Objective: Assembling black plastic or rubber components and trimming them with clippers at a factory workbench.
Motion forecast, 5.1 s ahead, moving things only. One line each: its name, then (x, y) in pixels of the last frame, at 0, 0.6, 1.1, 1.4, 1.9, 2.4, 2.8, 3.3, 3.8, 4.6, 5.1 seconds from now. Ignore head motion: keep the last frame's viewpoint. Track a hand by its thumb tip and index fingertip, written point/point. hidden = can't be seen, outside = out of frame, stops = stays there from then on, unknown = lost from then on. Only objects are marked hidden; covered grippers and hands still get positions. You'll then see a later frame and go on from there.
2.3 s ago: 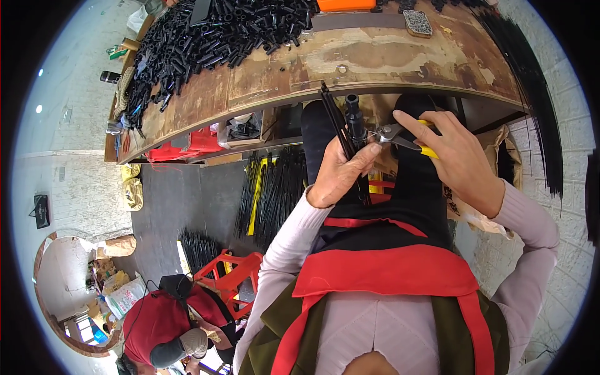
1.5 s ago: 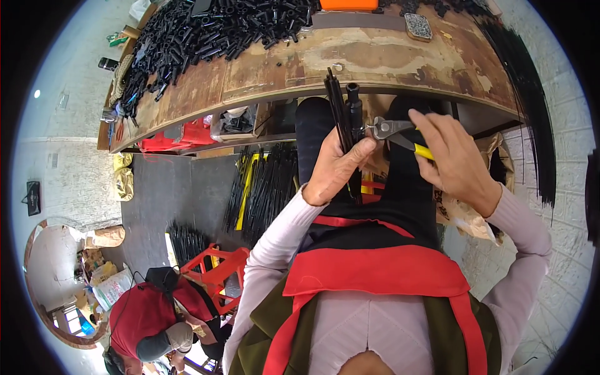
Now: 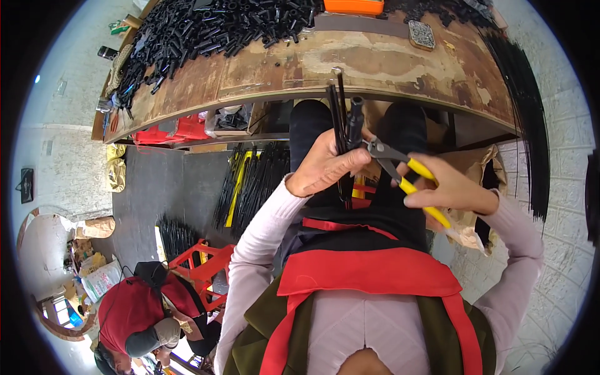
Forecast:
yellow-handled end clippers: (401, 169) (397, 155) (401, 173) (405, 175) (427, 79) (420, 34) (441, 22) (403, 124) (403, 141) (405, 177) (399, 190)
black rib bundle with tubular runner: (346, 136) (346, 138) (349, 145) (351, 146) (338, 116) (343, 111) (338, 124) (337, 138) (338, 150) (333, 144) (341, 155)
left hand: (372, 154)/(375, 140) (374, 158)/(376, 140) (378, 168)/(376, 155) (379, 171)/(377, 158) (362, 123)/(361, 107) (366, 113)/(367, 110) (361, 126)/(363, 121) (335, 141)/(369, 118) (340, 158)/(375, 131) (338, 149)/(373, 145) (345, 159)/(373, 161)
right hand: (420, 196)/(411, 175) (411, 173)/(403, 145) (406, 185)/(403, 179) (407, 188)/(410, 189) (434, 86)/(430, 73) (425, 42)/(427, 41) (428, 30)/(431, 36) (375, 138)/(371, 136) (374, 154)/(365, 148) (406, 187)/(408, 184) (401, 195)/(398, 199)

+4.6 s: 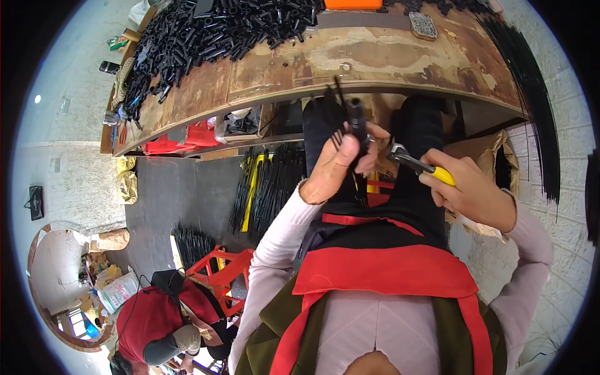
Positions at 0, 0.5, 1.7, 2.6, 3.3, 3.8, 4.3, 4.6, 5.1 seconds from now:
yellow-handled end clippers: (422, 167) (417, 179) (425, 64) (433, 64) stops
black rib bundle with tubular runner: (349, 139) (359, 149) (208, 131) hidden hidden hidden hidden hidden hidden
wired bundle of thin black ribs: hidden hidden hidden (373, 170) (381, 169) (382, 165) (386, 158) (388, 128) (391, 141)
left hand: (356, 143)/(388, 138) (363, 152)/(389, 153) (147, 130)/(177, 102) (350, 150)/(364, 156) (382, 161)/(380, 152) (388, 159)/(378, 150) (389, 149)/(390, 140) (393, 122)/(383, 117) (404, 129)/(401, 120)
right hand: (423, 177)/(424, 175) (419, 185)/(416, 190) (417, 103)/(422, 89) (380, 184)/(374, 157) (389, 167)/(397, 151) (396, 165)/(408, 149) (409, 139)/(410, 124) (445, 24)/(451, 24) (432, 43)/(426, 39)

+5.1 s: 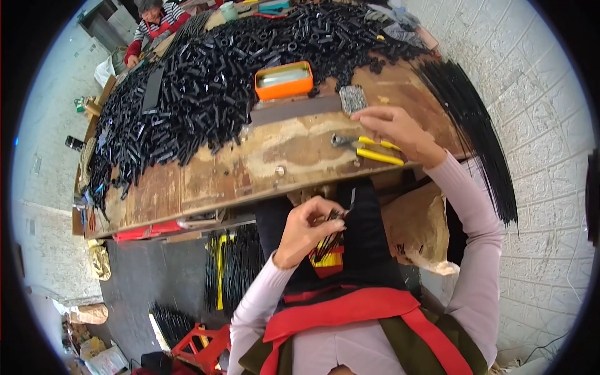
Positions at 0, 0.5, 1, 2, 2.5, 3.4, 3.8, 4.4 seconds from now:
wired bundle of thin black ribs: (329, 239) (338, 259) (340, 264) (336, 265) (336, 263) (383, 254) (382, 241) (308, 246)
small black plastic notch cap: hidden (354, 211) (357, 230) (355, 233) (352, 231) (404, 232) (398, 215) (287, 211)
left hand: (340, 225)/(336, 216) (354, 246)/(359, 214) (353, 252)/(358, 227) (349, 250)/(354, 230) (349, 247)/(353, 230) (388, 242)/(393, 235) (388, 236)/(386, 222) (305, 231)/(286, 200)
right hand: (363, 124)/(357, 119) (364, 206)/(356, 201) (364, 226)/(359, 220) (362, 233)/(360, 225) (364, 231)/(358, 225) (411, 247)/(408, 226) (398, 231)/(399, 210) (314, 249)/(310, 243)

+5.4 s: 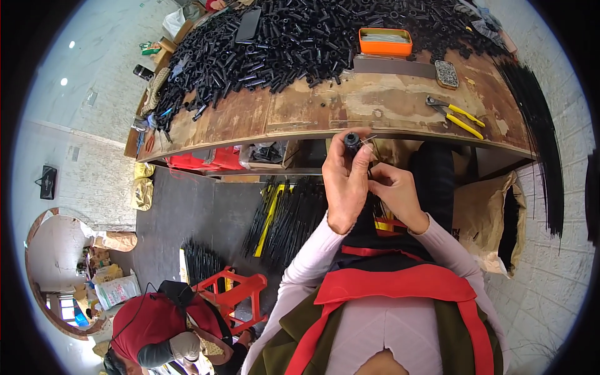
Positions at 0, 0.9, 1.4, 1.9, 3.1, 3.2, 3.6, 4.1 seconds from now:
yellow-handled end clippers: (454, 113) (459, 130) (432, 169) (441, 211) (446, 177) (444, 193) (437, 189) (442, 193)
wired bundle of thin black ribs: (362, 180) (388, 156) (388, 186) (389, 212) (400, 180) stops
small black plastic notch cap: (352, 141) (384, 137) (389, 172) (391, 201) (400, 166) (401, 173) stops
left hand: (368, 146)/(364, 133) (409, 149)/(405, 136) (410, 184)/(413, 150) (411, 221)/(421, 187) (423, 188)/(427, 163) (424, 194)/(428, 167) (423, 192)/(423, 171) (418, 189)/(412, 177)
right hand: (364, 185)/(368, 180) (463, 117)/(451, 120) (445, 171)/(426, 141) (453, 225)/(441, 201) (460, 197)/(461, 172) (459, 217)/(453, 196) (450, 196)/(447, 167) (445, 208)/(448, 198)

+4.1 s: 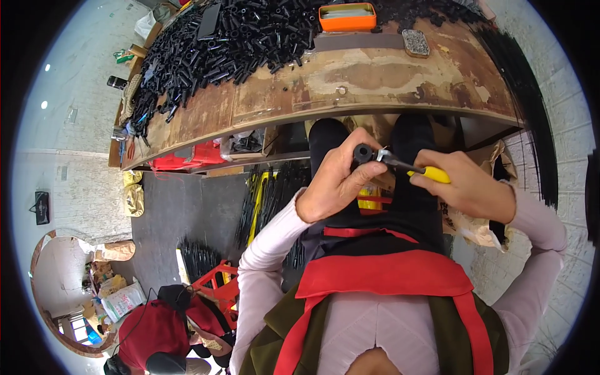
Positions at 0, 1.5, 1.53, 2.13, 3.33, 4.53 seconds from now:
yellow-handled end clippers: (412, 169) (432, 42) (431, 47) (461, 146) (437, 163) (412, 170)
wired bundle of thin black ribs: (361, 164) (352, 160) (353, 161) (386, 180) (373, 170) (357, 170)
small black plastic notch cap: (363, 153) (352, 148) (353, 147) (388, 165) (376, 156) (359, 147)
left hand: (383, 167)/(375, 155) (353, 149)/(371, 124) (355, 150)/(373, 124) (383, 169)/(400, 133) (371, 160)/(393, 135) (355, 149)/(376, 159)
right hand: (416, 185)/(421, 174) (418, 50)/(416, 54) (416, 56)/(413, 60) (409, 169)/(417, 154) (396, 167)/(398, 158) (411, 181)/(423, 194)

